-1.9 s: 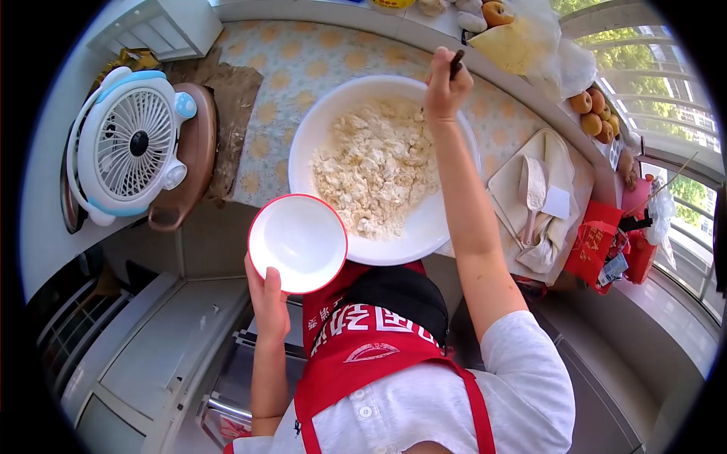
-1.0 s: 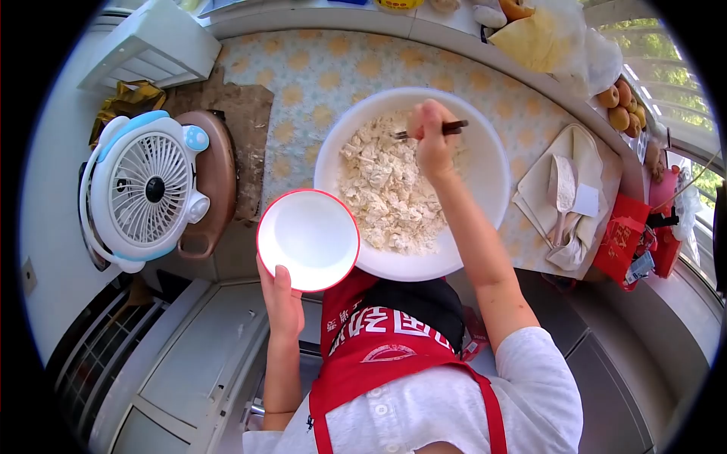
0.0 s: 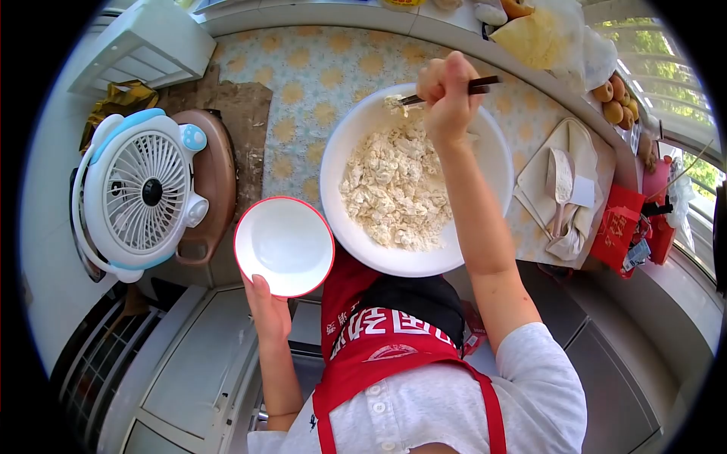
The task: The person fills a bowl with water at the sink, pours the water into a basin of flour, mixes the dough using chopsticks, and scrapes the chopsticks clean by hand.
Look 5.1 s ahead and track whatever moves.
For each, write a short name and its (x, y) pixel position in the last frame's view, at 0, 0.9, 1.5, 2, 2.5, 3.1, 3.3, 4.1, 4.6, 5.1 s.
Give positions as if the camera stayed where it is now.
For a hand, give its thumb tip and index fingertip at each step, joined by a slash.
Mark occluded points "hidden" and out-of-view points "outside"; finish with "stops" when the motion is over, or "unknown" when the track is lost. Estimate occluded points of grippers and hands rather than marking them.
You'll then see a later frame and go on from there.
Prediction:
small white bowl with red rim: (284, 246) (317, 247) (309, 246) (295, 256) (305, 261) (323, 261) (333, 262) (366, 236) (392, 207) (403, 169)
pair of dark brown chopsticks: (448, 91) (490, 94) (511, 116) (422, 225) (414, 139) (425, 214) (418, 152) (465, 150) (477, 246) (499, 243)
left hand: (250, 275)/(252, 246) (284, 271)/(277, 242) (277, 270)/(272, 241) (265, 284)/(259, 253) (276, 288)/(269, 261) (296, 285)/(284, 257) (309, 285)/(296, 258) (342, 256)/(323, 228) (374, 220)/(349, 196) (389, 181)/(361, 159)
right hand: (444, 58)/(434, 93) (500, 60)/(495, 94) (522, 76)/(514, 102) (405, 212)/(417, 230) (416, 117)/(410, 142) (412, 195)/(411, 217) (422, 123)/(414, 152) (469, 131)/(459, 156) (479, 230)/(469, 246) (507, 229)/(492, 245)

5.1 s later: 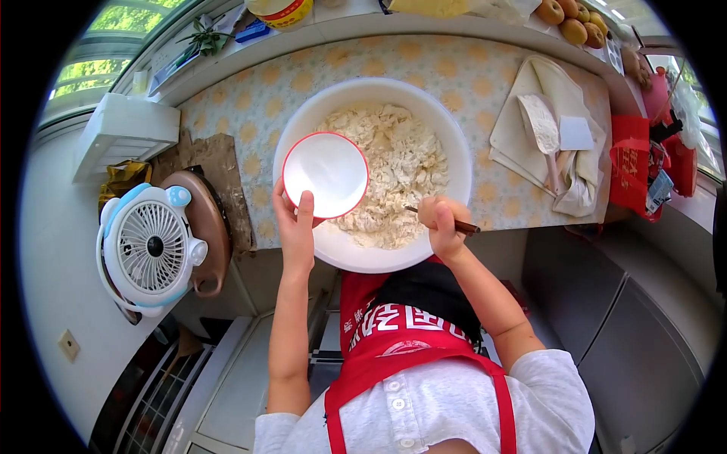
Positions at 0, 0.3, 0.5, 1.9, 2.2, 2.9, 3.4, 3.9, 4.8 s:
small white bowl with red rim: (325, 175) (304, 222) (297, 239) (291, 248) (294, 247) (301, 247) (290, 256) (296, 250) (291, 244)
pair of dark brown chopsticks: (443, 219) (411, 114) (375, 121) (369, 116) (424, 205) (439, 149) (329, 148) (450, 168) (462, 133)
left hand: (306, 191)/(290, 177) (279, 240)/(274, 223) (272, 259)/(267, 241) (266, 270)/(263, 249) unknown
right hand: (442, 202)/(441, 224) (414, 89)/(411, 115) (363, 101)/(379, 125) (357, 92)/(370, 121) (417, 182)/(425, 208) (445, 120)/(446, 148) (316, 127)/(330, 152) (453, 138)/(451, 168) (467, 90)/(468, 122)

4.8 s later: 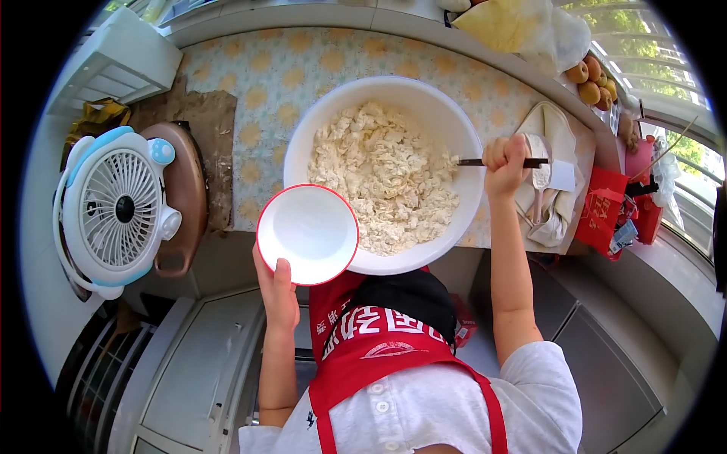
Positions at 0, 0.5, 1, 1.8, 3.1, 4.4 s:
small white bowl with red rim: (307, 234) (299, 234) (287, 231) (297, 253) (311, 270) (305, 266)
pair of dark brown chopsticks: (501, 162) (354, 145) (466, 218) (492, 209) (480, 202) (447, 233)
left hand: (278, 257)/(268, 231) (271, 256)/(259, 230) (257, 255)/(245, 229) (272, 279)/(259, 253) (289, 296)/(274, 268) (281, 290)/(262, 264)
right hand: (519, 128)/(507, 154) (337, 124)/(347, 147) (463, 196)/(459, 223) (500, 188)/(493, 210) (487, 179)/(479, 202) (445, 210)/(441, 233)

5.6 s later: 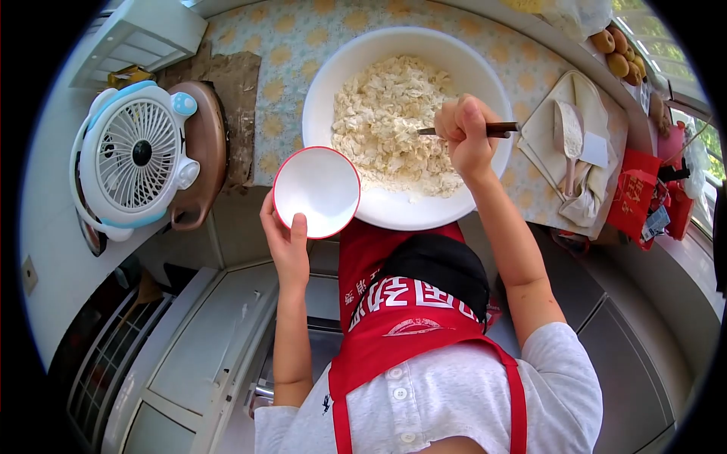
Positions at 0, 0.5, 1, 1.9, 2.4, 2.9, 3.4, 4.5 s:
small white bowl with red rim: (317, 193) (296, 182) (276, 187) (250, 160) (250, 132) (241, 127) (240, 121) (305, 138)
pair of dark brown chopsticks: (468, 131) (433, 166) (397, 82) (387, 212) (347, 215) (321, 203) (343, 205) (460, 233)
left hand: (300, 211)/(276, 191) (256, 208)/(258, 184) (236, 218)/(244, 189) (204, 185)/(218, 163) (199, 148)/(219, 129) (194, 144)/(215, 124) (192, 138)/(214, 118) (253, 146)/(268, 125)
right hand: (463, 100)/(461, 130) (419, 147)/(426, 172) (372, 62)/(374, 97) (380, 212)/(373, 224) (321, 224)/(341, 233) (295, 206)/(321, 221) (324, 206)/(341, 223) (470, 213)/(460, 234)

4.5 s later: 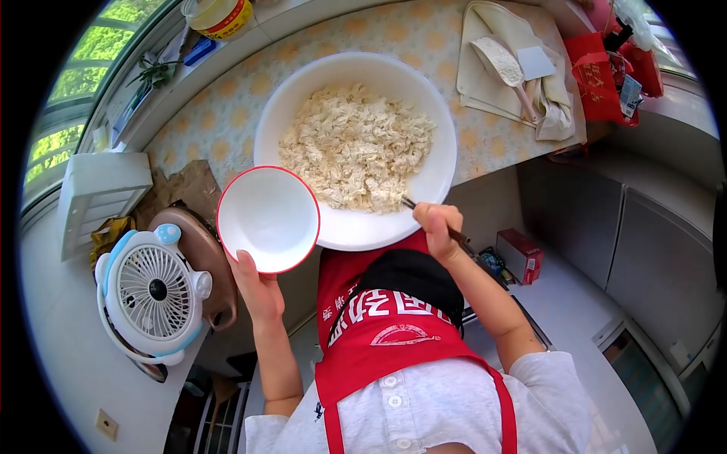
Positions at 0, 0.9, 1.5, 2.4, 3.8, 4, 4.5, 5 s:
small white bowl with red rim: (268, 220) (269, 220) (248, 230) hidden (259, 216) (272, 173) (276, 135) (252, 232)
pair of dark brown chopsticks: (437, 224) (381, 121) (371, 160) (422, 127) (409, 135) (411, 166) (438, 123) (349, 162)
left hand: (232, 252)/(236, 225) (235, 255)/(235, 226) (217, 262)/(220, 236) unknown
right hand: (436, 202)/(440, 224) (376, 98)/(380, 129) (363, 142)/(371, 169) (427, 93)/(431, 125) (404, 110)/(408, 139) (394, 148)/(408, 169) (436, 100)/(433, 129) (328, 147)/(344, 172)

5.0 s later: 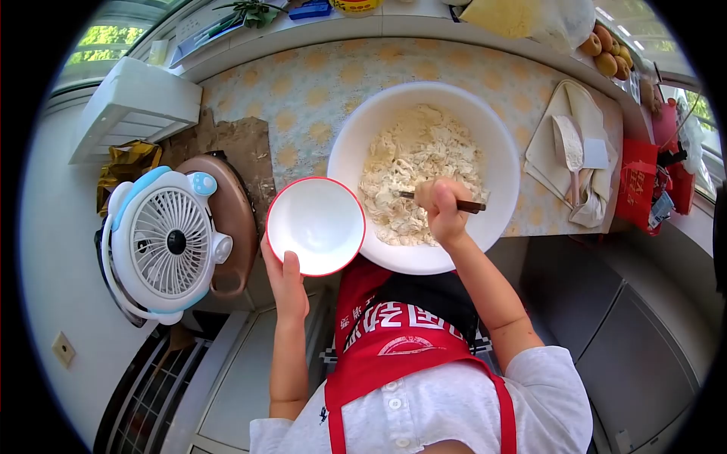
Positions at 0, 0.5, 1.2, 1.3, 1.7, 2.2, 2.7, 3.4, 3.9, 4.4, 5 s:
small white bowl with red rim: (316, 226) (313, 228) (315, 234) (323, 230) (325, 225) (375, 175) (359, 162) (317, 206) (308, 223) (306, 231) (304, 242)
pair of dark brown chopsticks: (443, 201) (501, 124) (450, 102) (512, 134) (418, 141) (472, 223) (524, 165) (402, 130) (434, 106) (399, 203) (476, 118)
left hand: (286, 246)/(276, 223) (282, 254)/(275, 226) (286, 260)/(277, 231) (291, 255)/(283, 225) (295, 248)/(284, 219) (361, 191)/(327, 162) (354, 182)/(310, 152) (284, 230)/(277, 204) (271, 252)/(268, 219) unknown
right hand: (432, 181)/(432, 206) (514, 102)/(503, 127) (446, 81)/(445, 108) (529, 113)/(520, 137) (414, 124)/(417, 146) (473, 205)/(468, 229) (533, 149)/(519, 170) (398, 109)/(400, 137) (431, 88)/(429, 115) (376, 193)/(391, 212) (488, 92)/(481, 118)

